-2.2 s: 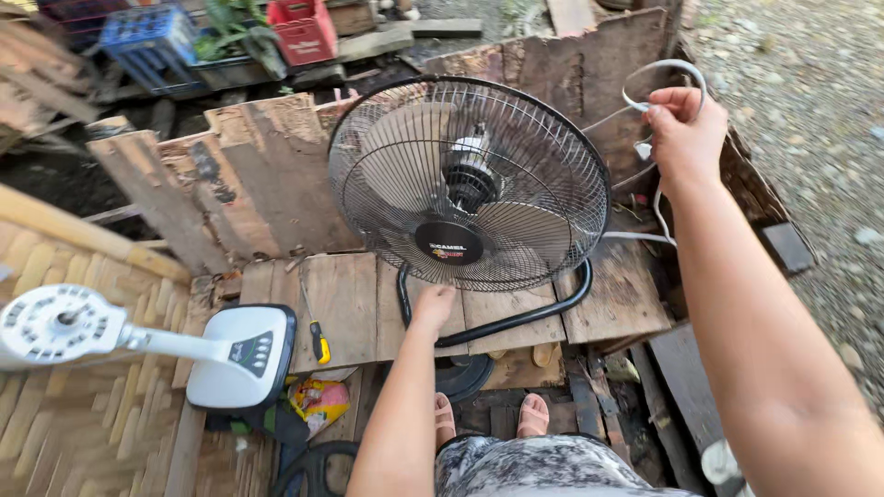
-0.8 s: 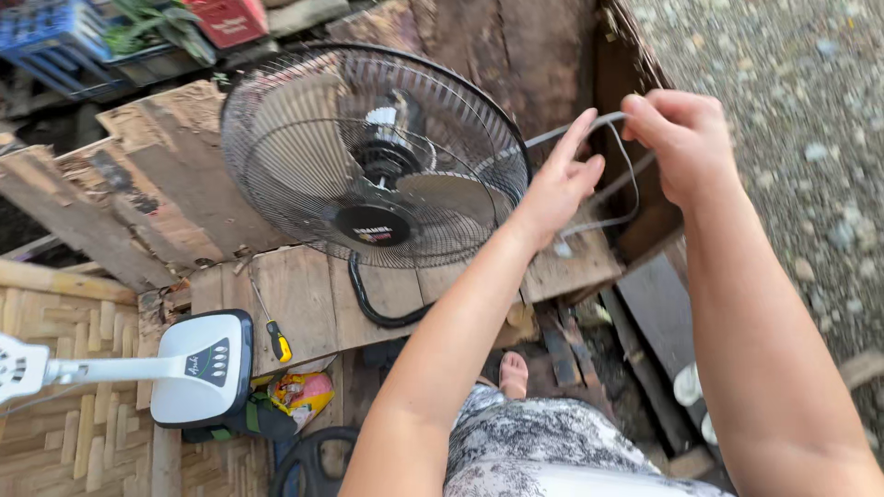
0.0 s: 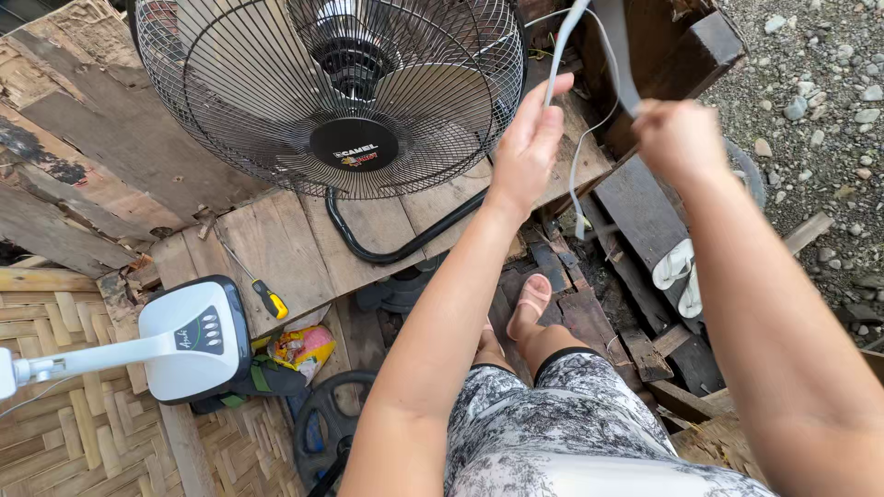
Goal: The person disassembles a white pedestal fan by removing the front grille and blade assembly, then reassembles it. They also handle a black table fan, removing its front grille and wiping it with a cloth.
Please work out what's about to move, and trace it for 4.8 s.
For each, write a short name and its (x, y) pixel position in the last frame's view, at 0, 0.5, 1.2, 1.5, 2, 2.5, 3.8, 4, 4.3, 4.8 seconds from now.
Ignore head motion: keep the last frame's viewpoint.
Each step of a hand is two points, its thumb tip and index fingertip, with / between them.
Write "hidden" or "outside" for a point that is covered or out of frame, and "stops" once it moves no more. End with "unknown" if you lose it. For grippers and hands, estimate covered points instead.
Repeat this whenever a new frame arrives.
grey-white power cord: (587, 76) (571, 116) (579, 67) (573, 48) outside outside outside outside outside outside
left hand: (552, 113)/(566, 92) (569, 130)/(581, 125) (544, 50)/(547, 60) (544, 6)/(546, 37) outside outside outside outside outside outside
right hand: (643, 122)/(639, 128) (591, 100)/(585, 82) (558, 31)/(556, 27) outside/(553, 7) outside outside outside outside outside outside

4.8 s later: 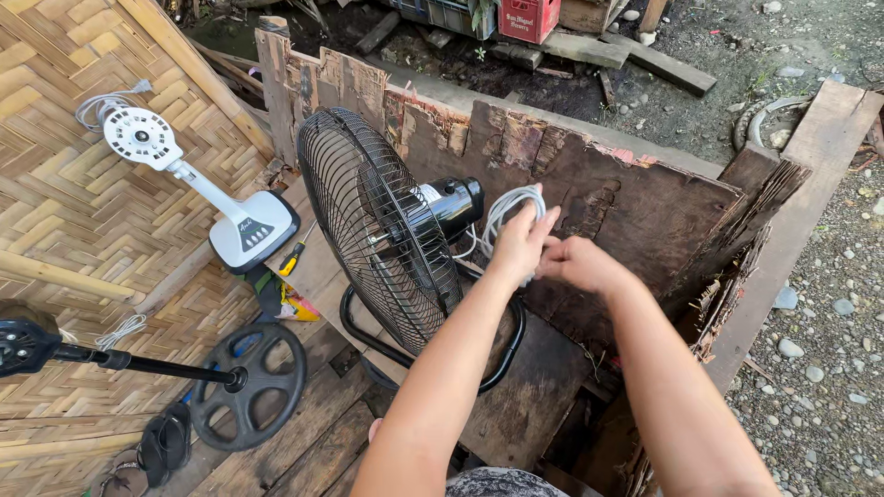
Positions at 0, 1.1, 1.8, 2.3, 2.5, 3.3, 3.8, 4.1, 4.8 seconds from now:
grey-white power cord: (508, 221) (520, 237) (466, 201) (462, 205) (461, 207) (464, 200) stops
left hand: (551, 217)/(541, 186) (521, 211)/(532, 217) (495, 235)/(457, 216) (500, 246)/(463, 228) (506, 249)/(466, 234) (514, 221)/(490, 180) (336, 189)/(342, 178) (352, 250)/(358, 248) (423, 309)/(444, 298)
right hand: (538, 269)/(537, 267) (532, 202)/(511, 203) (450, 174)/(443, 177) (454, 176)/(448, 161) (452, 192)/(445, 172) (493, 192)/(478, 171) (407, 193)/(406, 179) (473, 291)/(479, 272) (485, 306)/(494, 290)

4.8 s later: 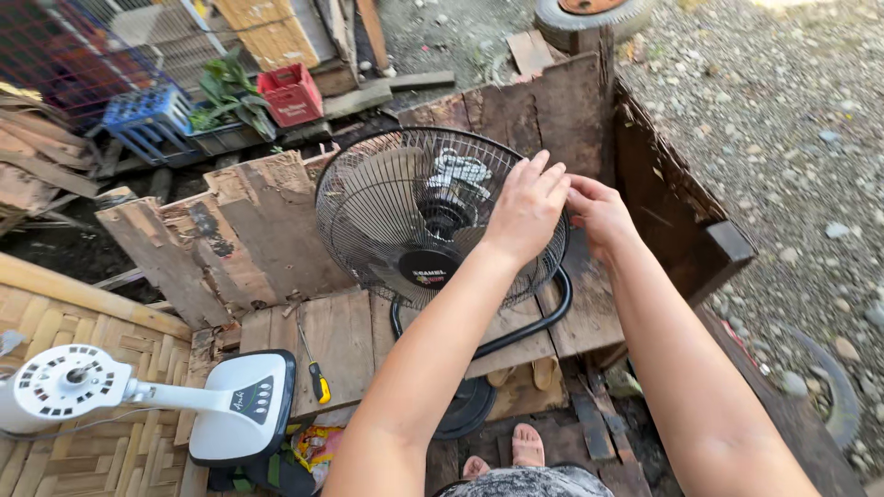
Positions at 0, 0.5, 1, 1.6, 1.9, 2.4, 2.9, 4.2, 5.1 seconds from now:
left hand: (554, 201)/(562, 179) (550, 181)/(549, 165) (549, 170)/(546, 170) (548, 162)/(547, 165) (547, 167)/(548, 166) (552, 171)/(549, 163) (547, 164)/(548, 164) (425, 134)/(426, 118) (338, 206)/(339, 203)
right hand: (567, 188)/(557, 179) (565, 178)/(552, 172) (553, 171)/(552, 177) (549, 170)/(551, 180) (552, 166)/(560, 187) (552, 169)/(556, 183) (558, 171)/(558, 187) (536, 146)/(540, 134) (351, 219)/(333, 181)

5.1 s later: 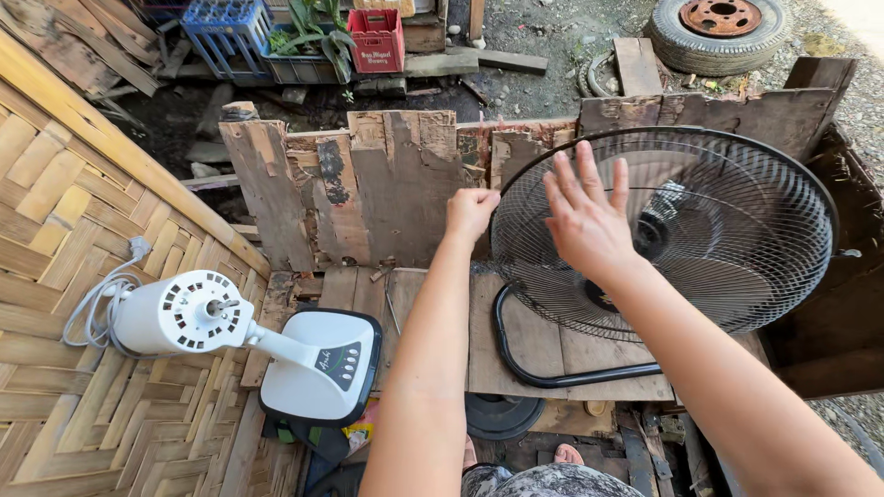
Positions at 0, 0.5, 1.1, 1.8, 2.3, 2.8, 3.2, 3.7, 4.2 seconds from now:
left hand: (498, 194)/(496, 190) (500, 199)/(493, 216) (497, 200)/(492, 217) (499, 199)/(502, 218) (502, 204)/(486, 225) (495, 259)/(500, 255) (496, 300)/(518, 300) (528, 285)/(537, 290) (527, 294)/(534, 297)
right hand: (553, 222)/(551, 174) (522, 230)/(505, 200) (524, 238)/(505, 200) (535, 228)/(511, 202) (534, 246)/(511, 211) (554, 314)/(532, 283) (537, 365)/(531, 326) (532, 341)/(527, 311) (543, 352)/(544, 317)

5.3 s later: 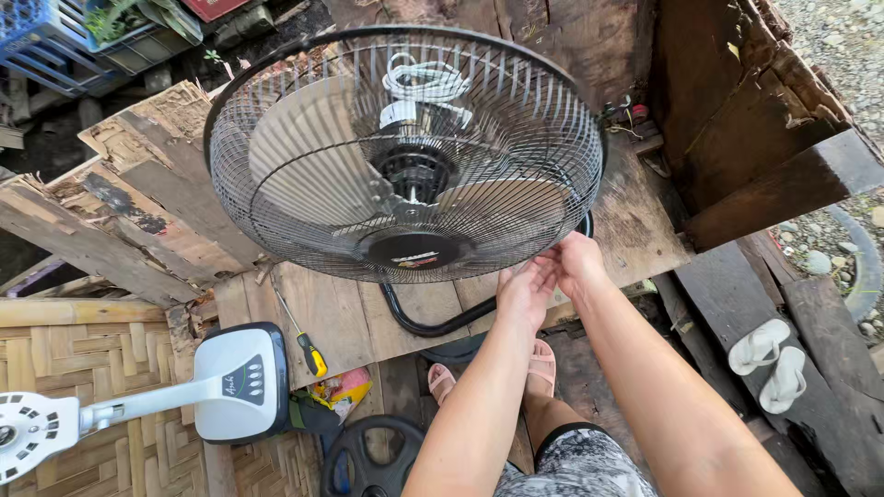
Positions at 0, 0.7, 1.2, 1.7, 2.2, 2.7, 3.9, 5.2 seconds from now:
black wire front fan grille: (407, 177) (407, 177) (407, 177) (407, 177) (407, 177) (407, 177) (385, 196) (371, 213)
left hand: (533, 263)/(531, 256) (547, 260)/(540, 242) (544, 256)/(542, 247) (504, 266)/(508, 262) (324, 273)/(345, 240) (268, 193)/(258, 186) (204, 160)/(208, 165) (292, 46)/(291, 51)
right hand: (551, 231)/(546, 233) (555, 229)/(546, 233) (549, 238)/(541, 242) (556, 229)/(546, 232) (595, 228)/(568, 214) (607, 170)/(591, 147) (549, 131)/(572, 131) (316, 43)/(310, 34)

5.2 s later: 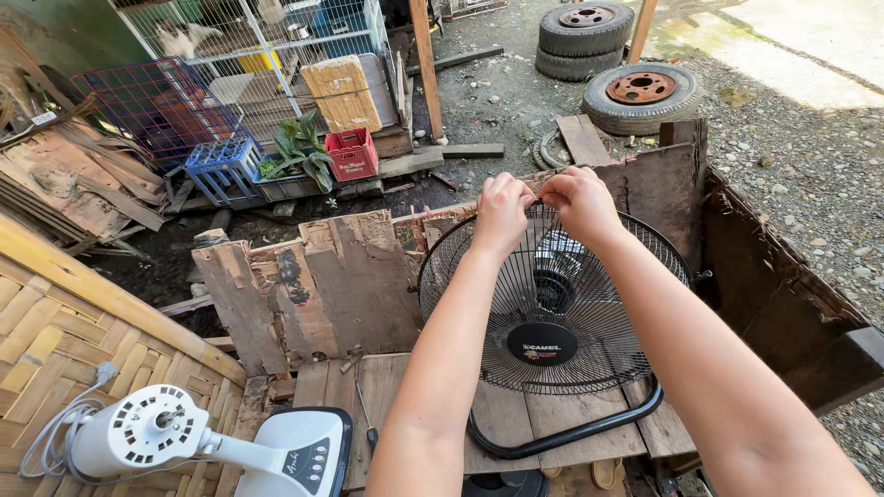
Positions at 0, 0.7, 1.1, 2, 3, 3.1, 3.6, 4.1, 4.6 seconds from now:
black wire front fan grille: (550, 306) (543, 303) (541, 304) (545, 314) (549, 319) (543, 315) (526, 306) (530, 300) (529, 357)
left hand: (530, 198)/(528, 200) (421, 306)/(406, 298) (471, 400)/(498, 384) (488, 416)/(512, 399) (490, 407)/(505, 374) (488, 400)/(504, 371) (477, 385)/(491, 363) (473, 366)/(485, 350) (446, 397)/(459, 384)
right hand: (546, 200)/(544, 194) (624, 262)/(656, 231) (598, 282)/(640, 214) (611, 277)/(647, 211) (611, 274)/(642, 217) (608, 279)/(637, 223) (521, 196)/(525, 190) (525, 186)/(539, 188) (551, 256)/(533, 262)

